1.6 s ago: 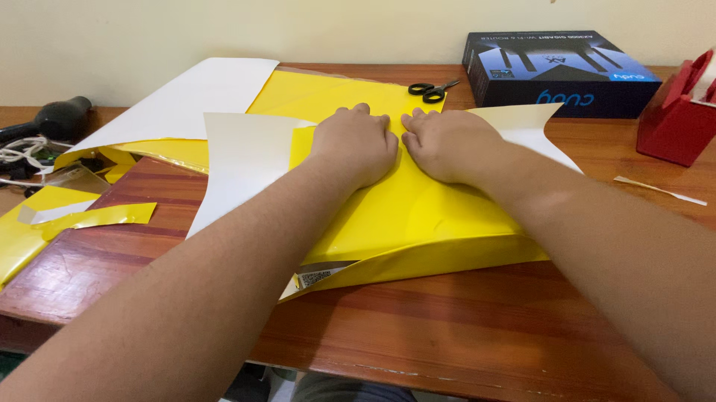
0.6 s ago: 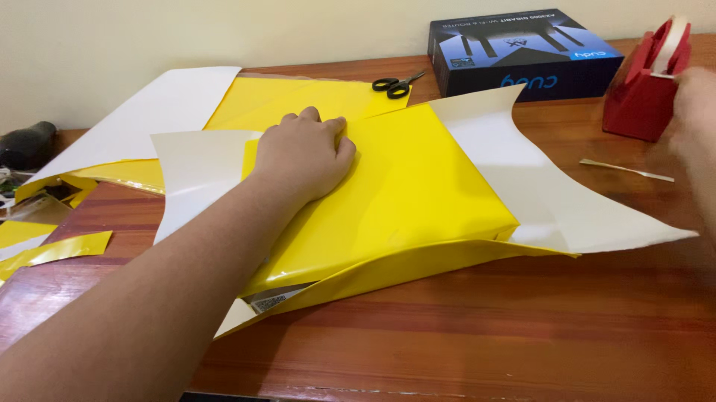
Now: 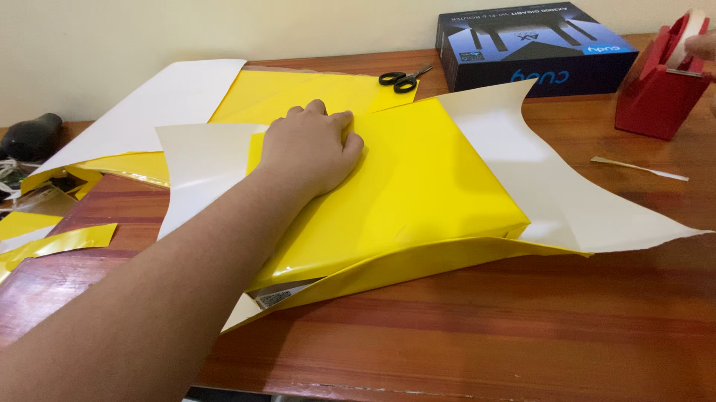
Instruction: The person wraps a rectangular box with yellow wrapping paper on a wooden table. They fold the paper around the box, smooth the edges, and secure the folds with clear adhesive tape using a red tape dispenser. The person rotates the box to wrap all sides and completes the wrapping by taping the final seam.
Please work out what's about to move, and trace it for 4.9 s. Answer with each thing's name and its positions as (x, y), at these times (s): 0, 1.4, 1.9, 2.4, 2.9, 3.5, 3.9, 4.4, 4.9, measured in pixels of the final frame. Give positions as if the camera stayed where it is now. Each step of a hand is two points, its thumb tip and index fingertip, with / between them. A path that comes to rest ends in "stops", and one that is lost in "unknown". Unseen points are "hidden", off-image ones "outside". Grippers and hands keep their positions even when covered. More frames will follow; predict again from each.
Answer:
box in yellow wrapping paper: (383, 192) (388, 184) (394, 187) (398, 185) (397, 186) (400, 185) (393, 186) (355, 175) (339, 168)
piece of clear tape: hidden (420, 21) (373, 104) (365, 110) (368, 111) (372, 109) hidden hidden hidden
left hand: (353, 138)/(342, 130) (358, 130)/(344, 123) (360, 132)/(345, 128) (361, 131)/(349, 127) (362, 130)/(349, 126) (363, 129)/(346, 118) (335, 138)/(326, 76) (181, 160)/(123, 116) (233, 119)/(223, 82)
right hand: (666, 39)/(666, 48) (418, 14)/(426, 14) (373, 95)/(377, 99) (365, 104)/(375, 105) (371, 107)/(389, 106) (377, 108)/(386, 104) (444, 97)/(456, 90) (442, 140)/(454, 149) (391, 245)/(347, 173)

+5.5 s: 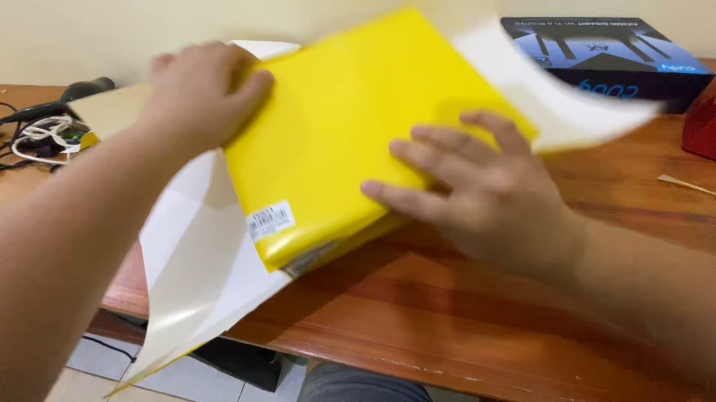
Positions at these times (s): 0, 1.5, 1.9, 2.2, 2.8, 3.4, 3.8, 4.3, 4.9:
box in yellow wrapping paper: (364, 140) (344, 104) (344, 107) (345, 105) (341, 109) (345, 103) stops
left hand: (262, 80)/(248, 72) (431, 131)/(450, 119) (429, 135)/(450, 124) (436, 134)/(446, 136) (412, 143)/(444, 139) (417, 138)/(447, 131) (417, 138)/(446, 130) (419, 139)/(448, 126) (413, 139)/(452, 116)
right hand: (423, 200)/(376, 187) (460, 147)/(467, 137) (450, 153)/(454, 144) (441, 146)/(433, 151) (456, 177)/(441, 159) (459, 197)/(425, 175) (433, 199)/(425, 184) (426, 216)/(425, 172) (430, 199)/(429, 161)

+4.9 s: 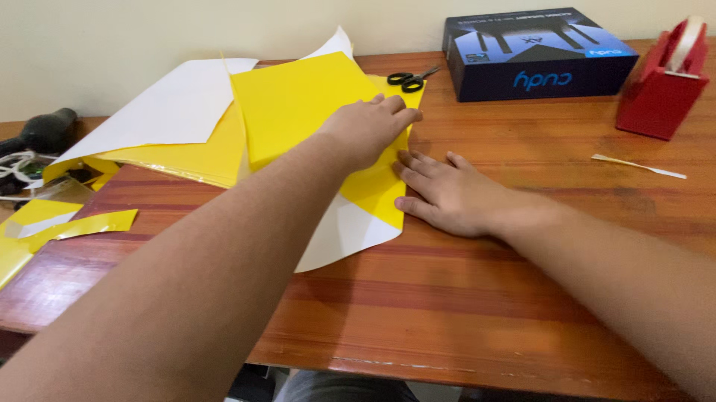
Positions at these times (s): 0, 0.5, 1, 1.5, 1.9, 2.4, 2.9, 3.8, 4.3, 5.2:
left hand: (381, 142)/(416, 117) (378, 142)/(416, 117) (382, 149)/(401, 101) (362, 162)/(350, 118) (359, 161)/(344, 122) (358, 163)/(345, 124) (356, 161)/(347, 114) (357, 161)/(352, 117) (354, 154)/(357, 110) (354, 150)/(354, 110)
right hand: (402, 198)/(399, 161) (401, 223)/(380, 194) (374, 252)/(361, 203) (392, 205)/(379, 183) (373, 216)/(367, 183) (388, 222)/(377, 182) (367, 278)/(349, 231) (397, 226)/(388, 181) (399, 225)/(378, 180) (409, 236)/(390, 184)

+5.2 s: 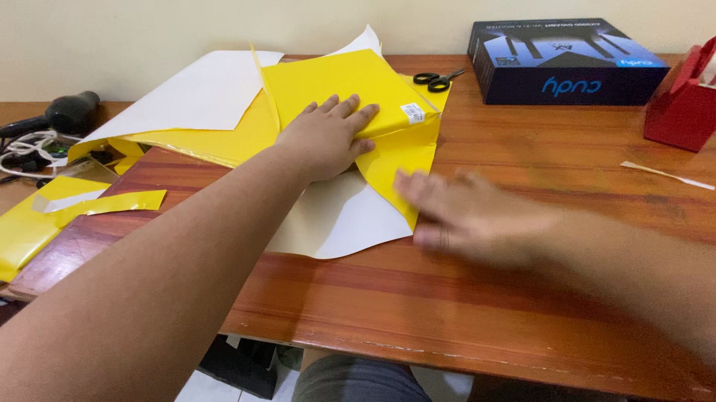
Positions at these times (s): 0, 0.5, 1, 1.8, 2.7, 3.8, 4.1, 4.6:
box in yellow wrapping paper: (345, 100) (343, 99) (348, 110) (368, 111) (368, 116) (365, 119) (353, 124) (368, 121)
piece of clear tape: hidden hidden hidden hidden outside (707, 105) (533, 108) (448, 143)
left hand: (370, 145)/(372, 106) (366, 144)/(368, 105) (358, 162)/(365, 119) (419, 131)/(417, 118) (429, 127)/(427, 124) (424, 134)/(420, 129) (415, 150)/(400, 142) (416, 144)/(414, 147)
right hand: (419, 232)/(403, 180) (413, 246)/(406, 186) (491, 190)/(482, 146) (705, 115)/(696, 108) outside (692, 99)/(686, 120) (540, 105)/(536, 117) (461, 147)/(454, 140)

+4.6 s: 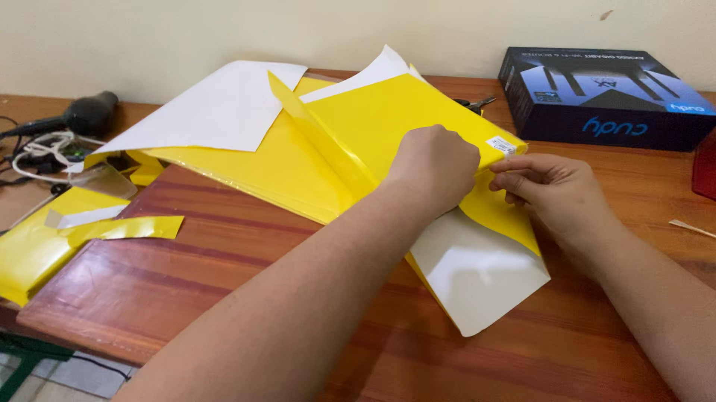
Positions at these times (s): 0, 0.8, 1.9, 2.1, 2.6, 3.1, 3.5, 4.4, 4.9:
piece of clear tape: (489, 174) (477, 171) (479, 180) (475, 182) hidden hidden hidden hidden hidden
left hand: (457, 174)/(453, 175) (458, 178)/(449, 179) (458, 184)/(461, 176) (453, 182)/(453, 181) (452, 189)/(467, 168) (454, 190)/(466, 168) (446, 201)/(465, 162) (388, 251)/(404, 229) (401, 229)/(416, 217)
right hand: (504, 180)/(497, 171) (483, 178)/(481, 165) (479, 184)/(506, 189) (481, 189)/(503, 195) (499, 244)/(529, 238) (513, 274)/(505, 225) (538, 325)/(510, 255) (469, 254)/(451, 227) (449, 218)/(466, 219)

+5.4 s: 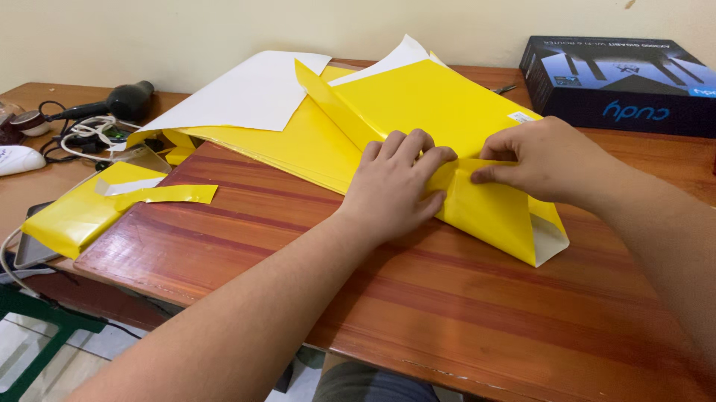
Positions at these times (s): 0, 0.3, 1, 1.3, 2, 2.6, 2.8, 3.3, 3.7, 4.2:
left hand: (438, 198)/(447, 158) (439, 207)/(452, 166) (456, 204)/(445, 170) (464, 196)/(448, 147) (446, 181)/(444, 142) (443, 165)/(444, 146) (447, 166)/(464, 140) (452, 176)/(456, 166) (448, 176)/(457, 165) (437, 187)/(434, 127)
right hand: (476, 181)/(493, 169) (505, 238)/(497, 224) (511, 187)/(513, 184) (499, 185)/(519, 162) (470, 251)/(455, 202) (510, 211)/(498, 188) (511, 204)/(504, 189) (459, 258)/(461, 201) (506, 282)/(503, 220) (462, 234)/(462, 187)

